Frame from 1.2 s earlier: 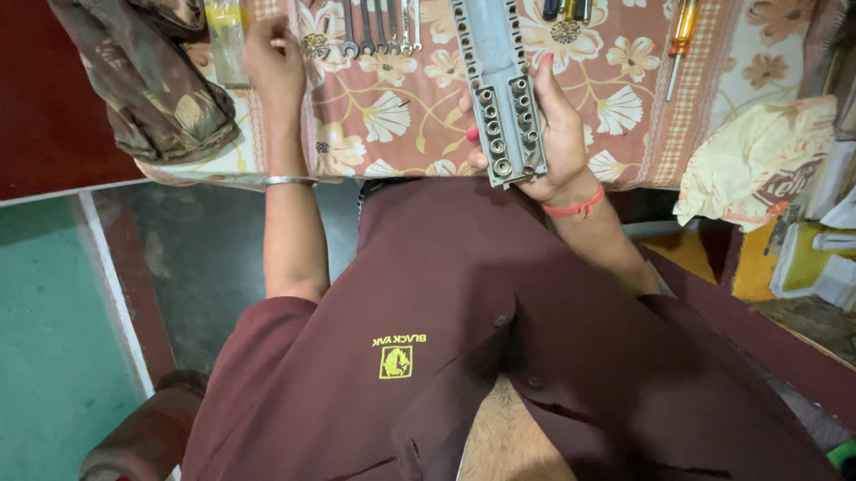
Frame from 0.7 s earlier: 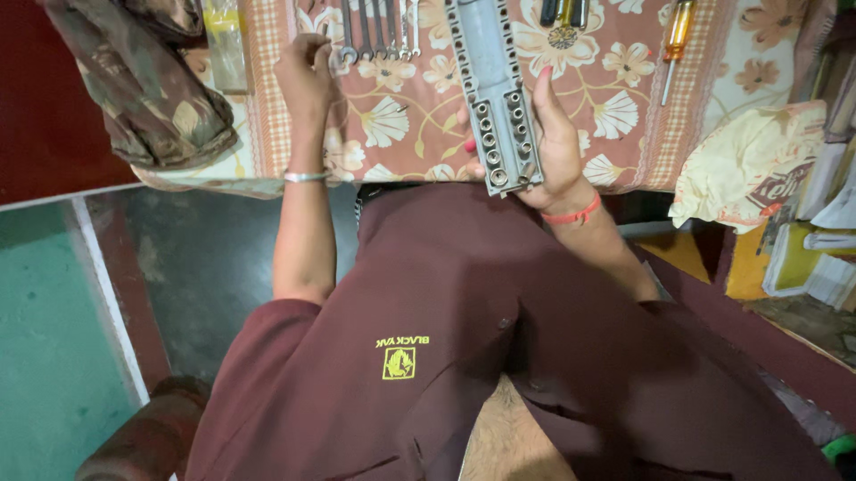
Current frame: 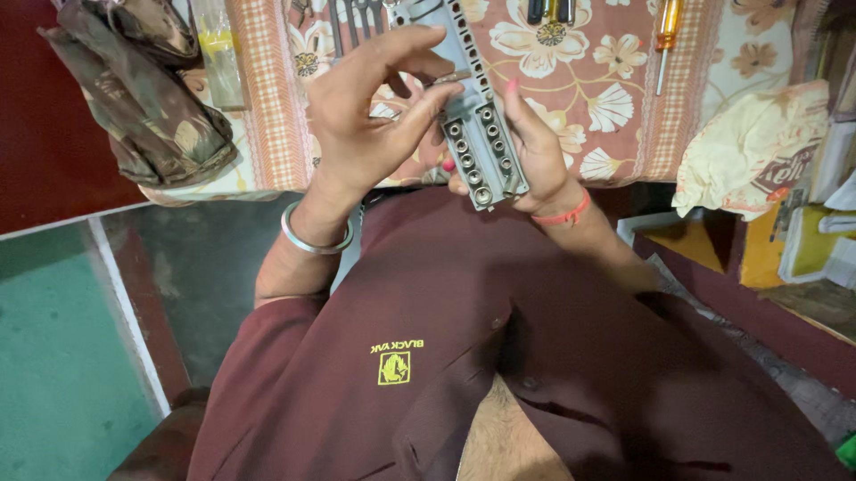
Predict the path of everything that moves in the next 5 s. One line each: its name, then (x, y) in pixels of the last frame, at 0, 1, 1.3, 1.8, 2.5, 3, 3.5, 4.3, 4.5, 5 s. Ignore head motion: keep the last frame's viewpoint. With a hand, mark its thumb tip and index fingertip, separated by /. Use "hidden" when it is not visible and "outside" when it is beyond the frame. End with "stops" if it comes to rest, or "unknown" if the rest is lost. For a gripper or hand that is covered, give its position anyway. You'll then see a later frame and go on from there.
grey socket set case: (464, 102) (461, 120) (456, 121) (461, 109) (464, 98) (653, 50) (774, 124) (664, 72) (664, 72) (615, 70)
small metal screwdriver bit: (452, 77) (473, 102) (466, 104) hidden hidden hidden hidden hidden hidden hidden
small dark screwdriver bit: hidden hidden hidden hidden hidden (558, 68) (565, 57) (575, 44) (577, 41) (550, 52)
left hand: (453, 82)/(430, 29) (466, 108)/(485, 64) (459, 105)/(495, 54) (266, 7)/(253, 6) (338, 32)/(341, 25) (405, 60)/(406, 47) (531, 69)/(538, 57) (562, 66)/(563, 65) (565, 48)/(571, 37) (540, 58)/(542, 28)
right hand: (518, 80)/(450, 103) (503, 109)/(451, 127) (497, 107)/(444, 128) (500, 96)/(442, 109) (502, 89)/(443, 99) (708, 44)/(644, 43) (804, 139)/(762, 120) (701, 80)/(647, 61) (703, 79)/(645, 61) (660, 66)/(593, 63)

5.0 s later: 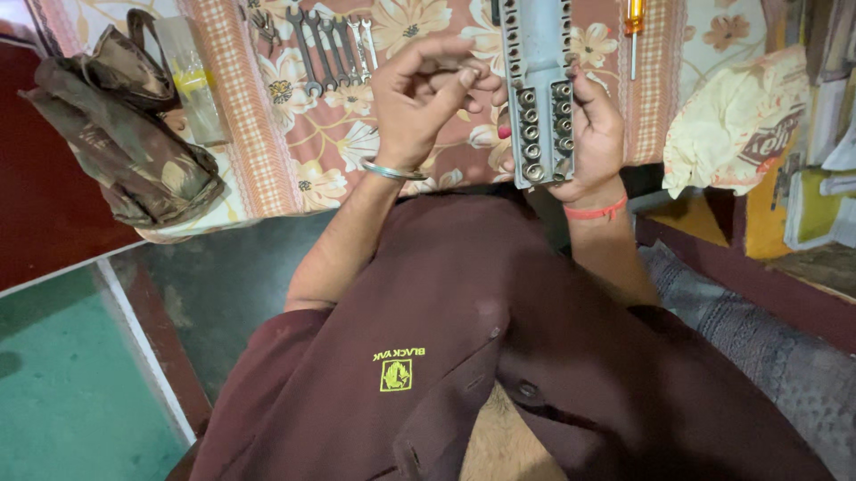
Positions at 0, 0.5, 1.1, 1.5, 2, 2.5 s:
grey socket set case: (540, 77) (511, 81) (538, 65) (583, 53) (562, 60) (531, 69)
small dark screwdriver bit: (472, 69) (460, 66) (450, 63) (450, 63) (463, 36) (459, 57)
left hand: (464, 76)/(461, 48) (406, 49)/(411, 26) (365, 30)/(370, 17) (445, 68)/(445, 56) (458, 43)/(461, 33) (444, 66)/(448, 42)
right hand: (582, 69)/(518, 73) (554, 71)/(488, 78) (582, 58)/(521, 62) (624, 55)/(562, 53) (608, 57)/(544, 55) (579, 55)/(508, 67)

